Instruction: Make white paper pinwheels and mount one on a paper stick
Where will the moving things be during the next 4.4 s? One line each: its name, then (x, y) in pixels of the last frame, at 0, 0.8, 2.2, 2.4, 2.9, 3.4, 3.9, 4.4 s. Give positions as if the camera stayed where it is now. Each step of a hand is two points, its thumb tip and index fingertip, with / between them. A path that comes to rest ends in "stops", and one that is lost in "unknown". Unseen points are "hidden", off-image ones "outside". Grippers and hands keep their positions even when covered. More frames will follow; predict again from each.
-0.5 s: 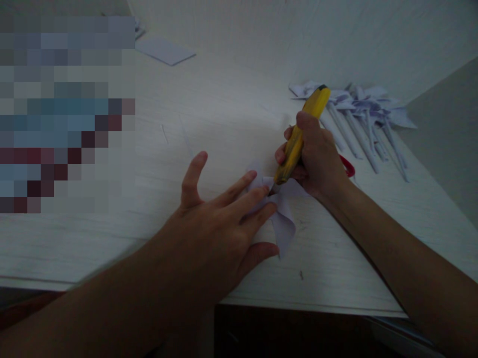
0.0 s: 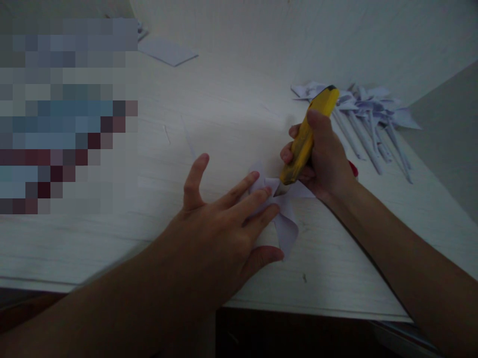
yellow utility knife: (307, 136) (307, 134) (308, 134) (313, 134) (403, 176) (384, 178) (383, 183) (387, 186)
left hand: (279, 239)/(290, 209) (280, 239)/(293, 208) (278, 238)/(287, 212) (278, 239)/(284, 215) stops
right hand: (311, 99)/(293, 133) (310, 96)/(294, 133) (318, 97)/(292, 132) (332, 88)/(299, 130) (381, 184)/(383, 157) (347, 165)/(328, 176) (343, 174)/(327, 181) (352, 178)/(333, 183)

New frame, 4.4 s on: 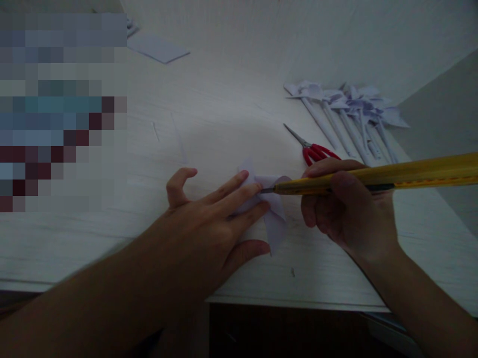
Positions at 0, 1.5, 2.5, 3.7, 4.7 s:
yellow utility knife: (366, 178) (367, 180) (368, 179) (367, 190) (367, 185)
right hand: (334, 172)/(317, 177) (335, 172)/(321, 179) (329, 172)/(313, 176) (327, 184)/(315, 184) (327, 177)/(320, 186)

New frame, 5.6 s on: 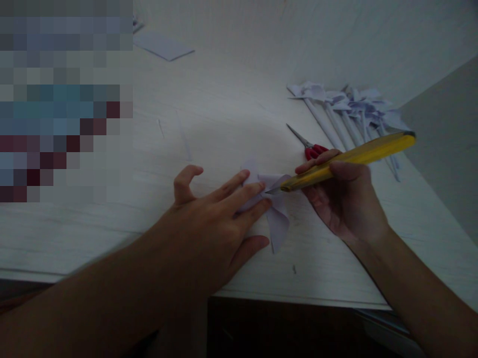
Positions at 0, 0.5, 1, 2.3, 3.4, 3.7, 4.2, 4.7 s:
yellow utility knife: (344, 162) (344, 162) (350, 157) (332, 151) (315, 140) (313, 140) stops
left hand: (263, 226)/(272, 211) (264, 228)/(273, 213) (264, 230)/(274, 211) (262, 227)/(274, 210) (264, 228)/(275, 209) (253, 230)/(275, 215) (245, 227)/(269, 222) (261, 229)/(273, 207)
right hand: (324, 161)/(326, 163) (321, 163)/(323, 163) (316, 164)/(325, 165) (308, 162)/(315, 155) (300, 128)/(297, 149) (295, 130)/(293, 149) (293, 131)/(292, 151) (293, 130)/(291, 152)

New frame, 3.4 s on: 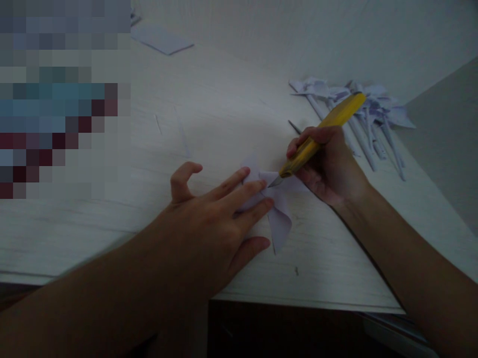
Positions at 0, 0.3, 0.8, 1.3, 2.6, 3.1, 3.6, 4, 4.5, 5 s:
yellow utility knife: (320, 136) (317, 136) (316, 136) (316, 135) (320, 133) (360, 98) (246, 111) (240, 103) (248, 114) (248, 114)
left hand: (266, 228)/(277, 208) (254, 230)/(277, 214) (246, 227)/(270, 222) (262, 229)/(274, 206) (265, 231)/(275, 209) (263, 232)/(276, 208) (272, 254)/(273, 206) (265, 257)/(263, 212) unknown
right hand: (304, 123)/(301, 145) (298, 125)/(296, 145) (296, 126)/(295, 148) (297, 125)/(294, 149) (299, 129)/(301, 141) (336, 78)/(332, 110) (232, 112)/(248, 113) (235, 95)/(256, 100) outside unknown

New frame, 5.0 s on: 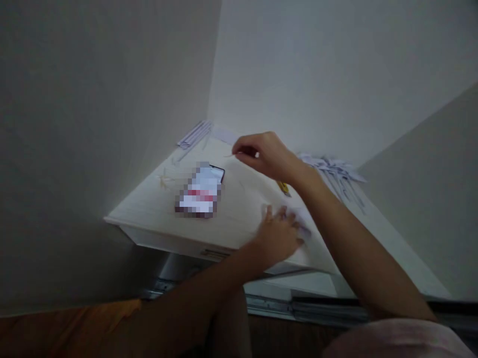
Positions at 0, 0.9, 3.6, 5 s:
white paper pinwheel head: (300, 227) (300, 227) (294, 217) (295, 213)
right hand: (241, 156)/(236, 160) (308, 218)/(298, 217) stops

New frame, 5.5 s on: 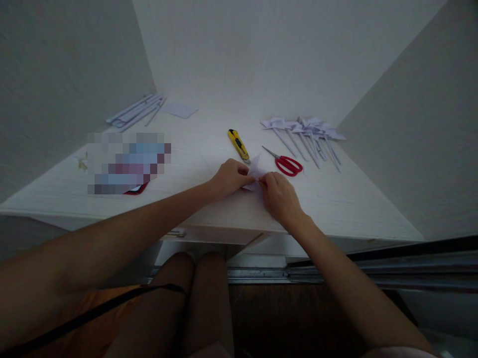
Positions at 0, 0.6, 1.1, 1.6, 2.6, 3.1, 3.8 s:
white paper pinwheel head: (255, 175) (255, 172) (255, 170) (254, 169) (257, 161) (234, 108) (205, 117)
left hand: (254, 180)/(251, 185) (254, 177)/(256, 179) (254, 176)/(256, 176) (254, 174)/(256, 175) (239, 143)/(248, 160) (159, 108)/(168, 119) (200, 126)/(199, 122)
right hand: (265, 181)/(260, 187) (263, 182)/(258, 188) (262, 181)/(256, 186) (259, 179)/(256, 178) (261, 165)/(259, 163) (237, 112)/(237, 108) (205, 114)/(209, 120)

